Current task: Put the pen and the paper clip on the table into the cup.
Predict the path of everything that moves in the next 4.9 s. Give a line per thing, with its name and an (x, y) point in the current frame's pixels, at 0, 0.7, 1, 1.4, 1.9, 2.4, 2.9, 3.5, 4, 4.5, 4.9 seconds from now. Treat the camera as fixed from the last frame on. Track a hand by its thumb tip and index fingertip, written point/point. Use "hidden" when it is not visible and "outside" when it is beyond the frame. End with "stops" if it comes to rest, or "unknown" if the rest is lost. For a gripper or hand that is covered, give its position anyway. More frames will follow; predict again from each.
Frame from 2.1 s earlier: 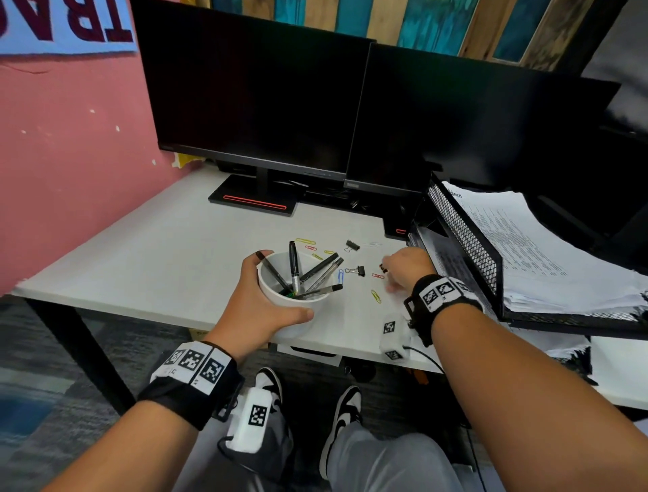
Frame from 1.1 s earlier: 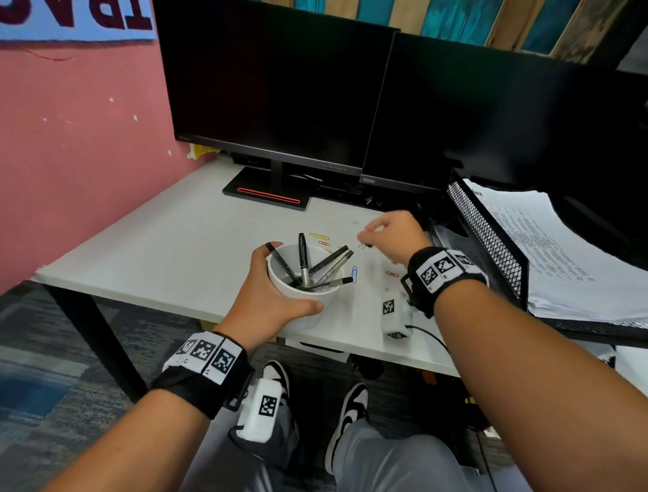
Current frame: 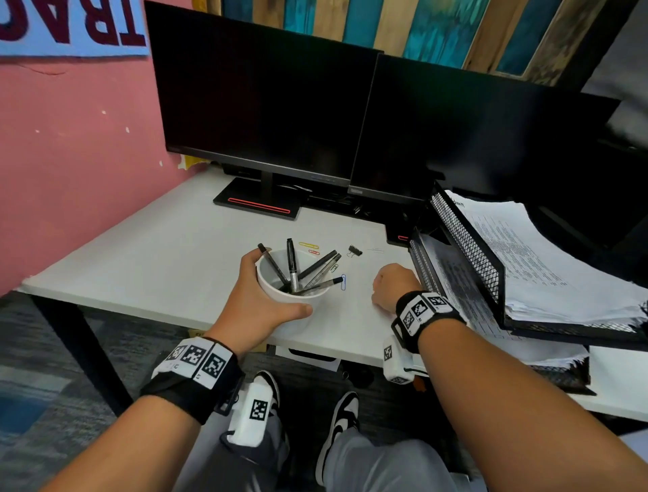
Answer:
white cup holding pens: (291, 282) (291, 279) (294, 282) (299, 288) (299, 283) (305, 284) (305, 283) (284, 279) (276, 275) (267, 270) (257, 271)
red paper clip: hidden (379, 281) (371, 292) (358, 309) (361, 322) hidden hidden hidden hidden hidden hidden
blue paper clip: (343, 282) (343, 282) (343, 282) (343, 282) (343, 282) (343, 282) (343, 282) (343, 282) (329, 284) hidden hidden
left hand: (308, 311)/(273, 250) (305, 307)/(272, 248) (308, 311)/(274, 251) (315, 317)/(281, 254) (316, 313)/(281, 250) (320, 315)/(287, 252) (321, 312)/(284, 251) (300, 307)/(264, 248) (291, 303)/(255, 244) (283, 298)/(245, 239) (274, 298)/(237, 239)
right hand: (383, 294)/(380, 294) (384, 275)/(387, 276) (378, 291)/(389, 292) (371, 274)/(370, 274) (355, 315)/(364, 311) (365, 324)/(366, 316) (309, 242)/(303, 248) (343, 282)/(356, 282) (340, 285)/(338, 281) (351, 265)/(346, 268) (339, 264)/(345, 264)

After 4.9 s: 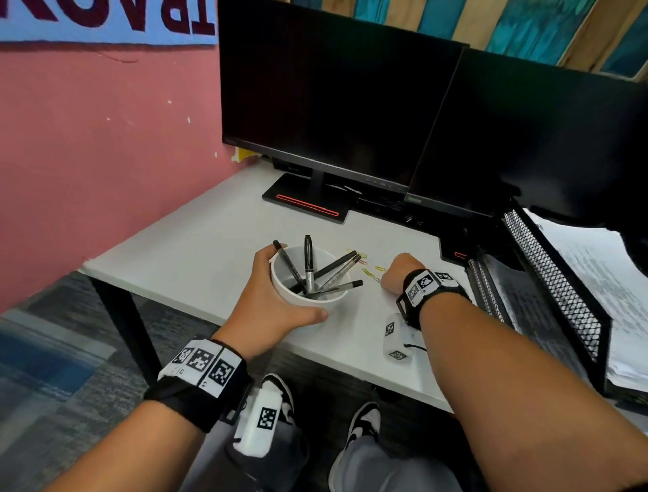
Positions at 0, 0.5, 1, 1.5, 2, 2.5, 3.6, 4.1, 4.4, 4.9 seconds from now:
white cup holding pens: (308, 283) (313, 287) (316, 283) (298, 273) (307, 273) (301, 276) (315, 279) (294, 277) (295, 276) (282, 272)
left hand: (323, 315)/(289, 246) (329, 320)/(294, 252) (333, 314)/(295, 246) (313, 303)/(277, 239) (321, 304)/(286, 239) (316, 306)/(281, 242) (332, 313)/(294, 243) (308, 307)/(275, 243) (309, 306)/(276, 243) (295, 303)/(261, 241)
right hand: (389, 279)/(396, 280) (391, 293)/(402, 296) (333, 223)/(322, 227) (369, 271)/(366, 273) (397, 268)/(386, 263) (378, 272)/(389, 271) (340, 212)/(337, 215) (364, 262)/(371, 261) (354, 262)/(365, 261) (345, 247)/(354, 252)

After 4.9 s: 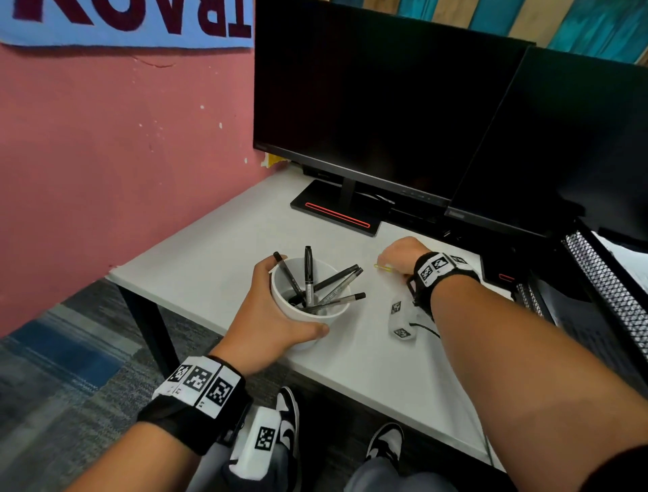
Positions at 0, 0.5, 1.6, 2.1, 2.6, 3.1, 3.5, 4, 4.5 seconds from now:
white cup holding pens: (311, 295) (324, 303) (324, 301) (361, 314) (397, 318) (382, 313) (378, 316) (394, 322) (371, 305)
long yellow paper clip: (385, 268) hidden hidden (418, 294) (453, 342) (478, 376) (455, 348) (416, 300) hidden
left hand: (324, 331)/(290, 259) (336, 339)/(303, 264) (338, 337)/(304, 261) (375, 356)/(340, 273) (418, 358)/(374, 274) (399, 351)/(358, 272) (394, 356)/(355, 275) (411, 365)/(369, 280) (387, 344)/(349, 262)
right hand: (378, 264)/(387, 270) (405, 270)/(406, 276) (392, 293)/(403, 295) (400, 249)/(391, 244) (426, 257)/(399, 264) (480, 371)/(483, 356) (476, 374)/(468, 367) (416, 283)/(418, 280) (446, 288)/(457, 270)

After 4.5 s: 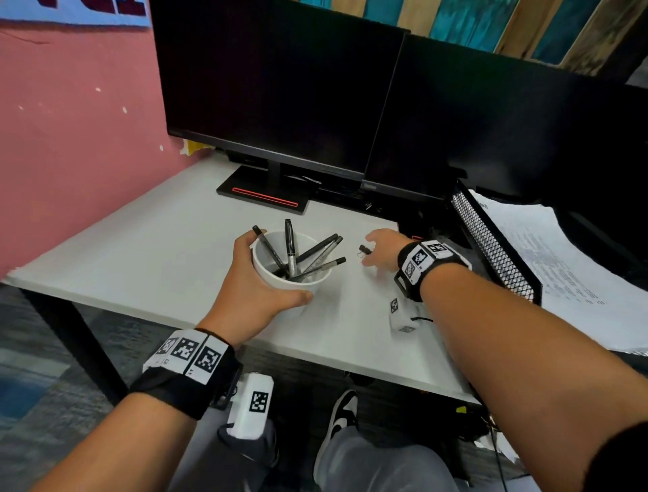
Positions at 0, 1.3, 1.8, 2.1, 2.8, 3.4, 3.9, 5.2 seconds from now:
white cup holding pens: (291, 267) (319, 277) (298, 267) (291, 264) (306, 275) (292, 273) (294, 271) (332, 272)
black binder clip: (364, 250) (323, 263) (287, 273) (279, 271) hidden hidden hidden hidden
left hand: (307, 298)/(267, 232) (338, 310)/(296, 241) (314, 299)/(279, 232) (307, 297)/(271, 231) (321, 307)/(285, 242) (307, 304)/(271, 237) (307, 304)/(272, 238) (346, 310)/(310, 237)
right hand: (363, 250)/(373, 234) (317, 243)/(321, 229) (394, 246)/(388, 248) (388, 254)/(386, 247) (376, 278)/(364, 278) (394, 258)/(385, 251) (364, 282)/(372, 278) (351, 236)/(324, 242)

